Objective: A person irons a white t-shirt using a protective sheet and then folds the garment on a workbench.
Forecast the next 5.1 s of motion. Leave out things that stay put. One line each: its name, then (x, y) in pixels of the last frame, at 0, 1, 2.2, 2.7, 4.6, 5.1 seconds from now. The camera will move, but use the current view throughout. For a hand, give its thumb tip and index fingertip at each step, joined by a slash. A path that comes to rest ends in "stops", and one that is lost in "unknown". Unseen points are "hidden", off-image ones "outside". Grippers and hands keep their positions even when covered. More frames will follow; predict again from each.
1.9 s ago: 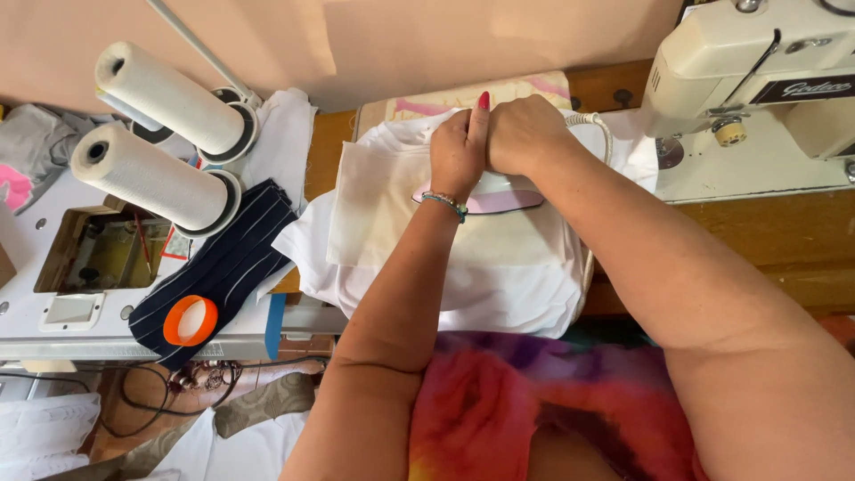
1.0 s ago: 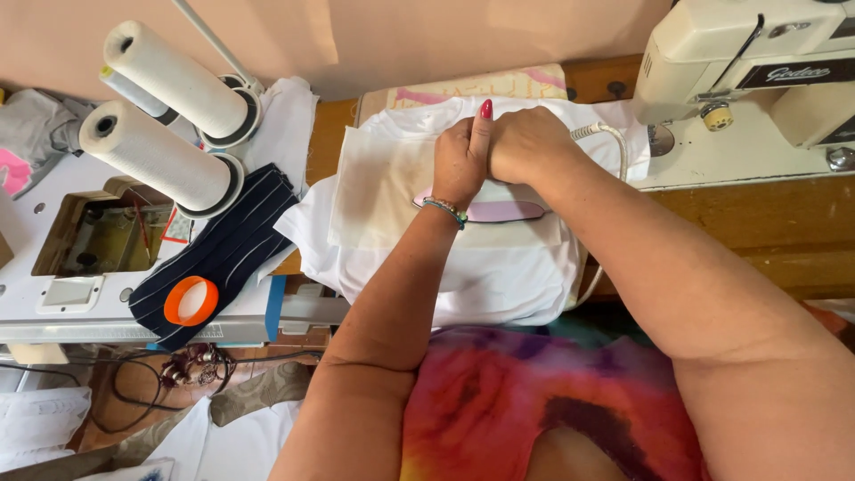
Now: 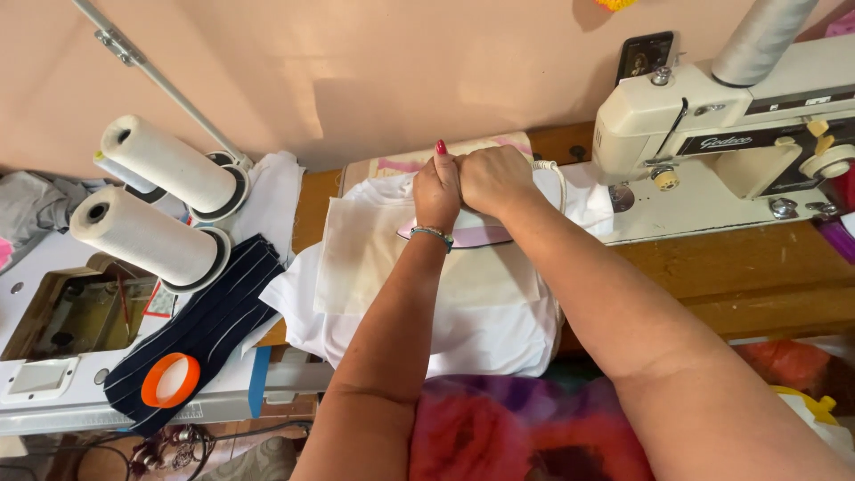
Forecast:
white and pink clothes iron: (472, 219) (478, 233) (488, 222) (485, 223) (483, 233) (475, 236)
left hand: (442, 144)/(463, 166) (450, 164)/(460, 180) (464, 172)/(466, 184) (463, 171)/(466, 181) unknown
right hand: (465, 169)/(473, 186) (460, 189)/(481, 199) outside (376, 415)/(348, 366) (461, 186)/(474, 193) (453, 192)/(479, 205)

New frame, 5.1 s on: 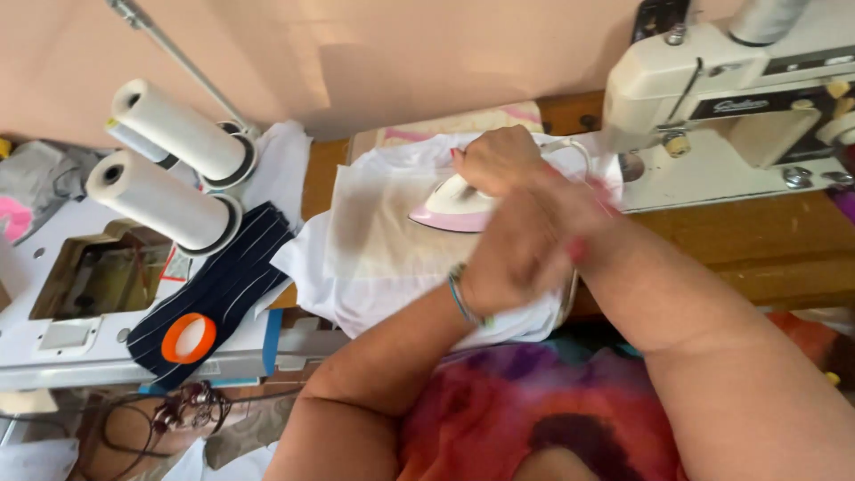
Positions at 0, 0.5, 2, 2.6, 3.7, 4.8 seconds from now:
white and pink clothes iron: (474, 198) (480, 188) (472, 177) (485, 193) (492, 195) (478, 192)
left hand: (585, 248)/(587, 235) (451, 121)/(469, 133) (463, 116)/(448, 151) (487, 156)/(475, 147) (497, 138)/(490, 173) (484, 132)/(483, 169)
right hand: (453, 152)/(479, 167) (459, 149)/(478, 161) (762, 454)/(794, 447) (728, 329)/(742, 325) (703, 327)/(714, 319) (713, 345)/(709, 323)

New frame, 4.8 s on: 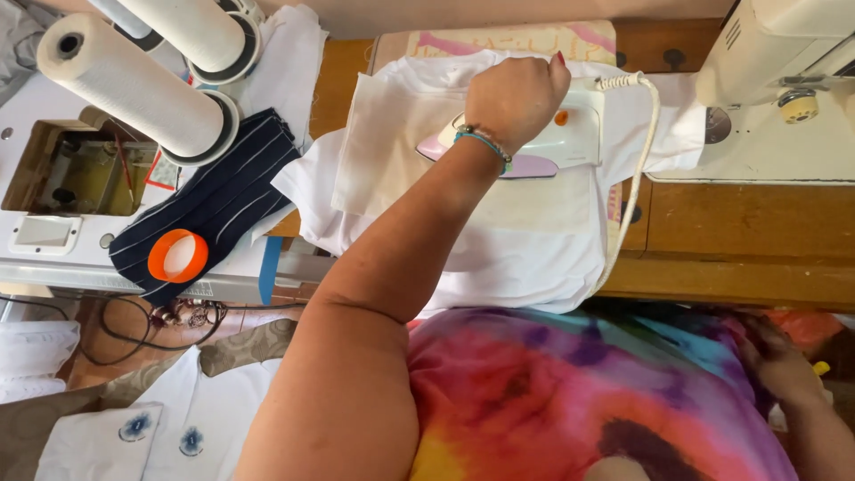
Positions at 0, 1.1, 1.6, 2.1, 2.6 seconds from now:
white and pink clothes iron: (526, 139) (540, 147) (542, 126) stops
left hand: (552, 60)/(537, 109) (562, 79)/(542, 123) (569, 55)/(545, 100) stops
right hand: (732, 337)/(732, 314) (723, 321)/(737, 315) (721, 316)/(739, 315) stops

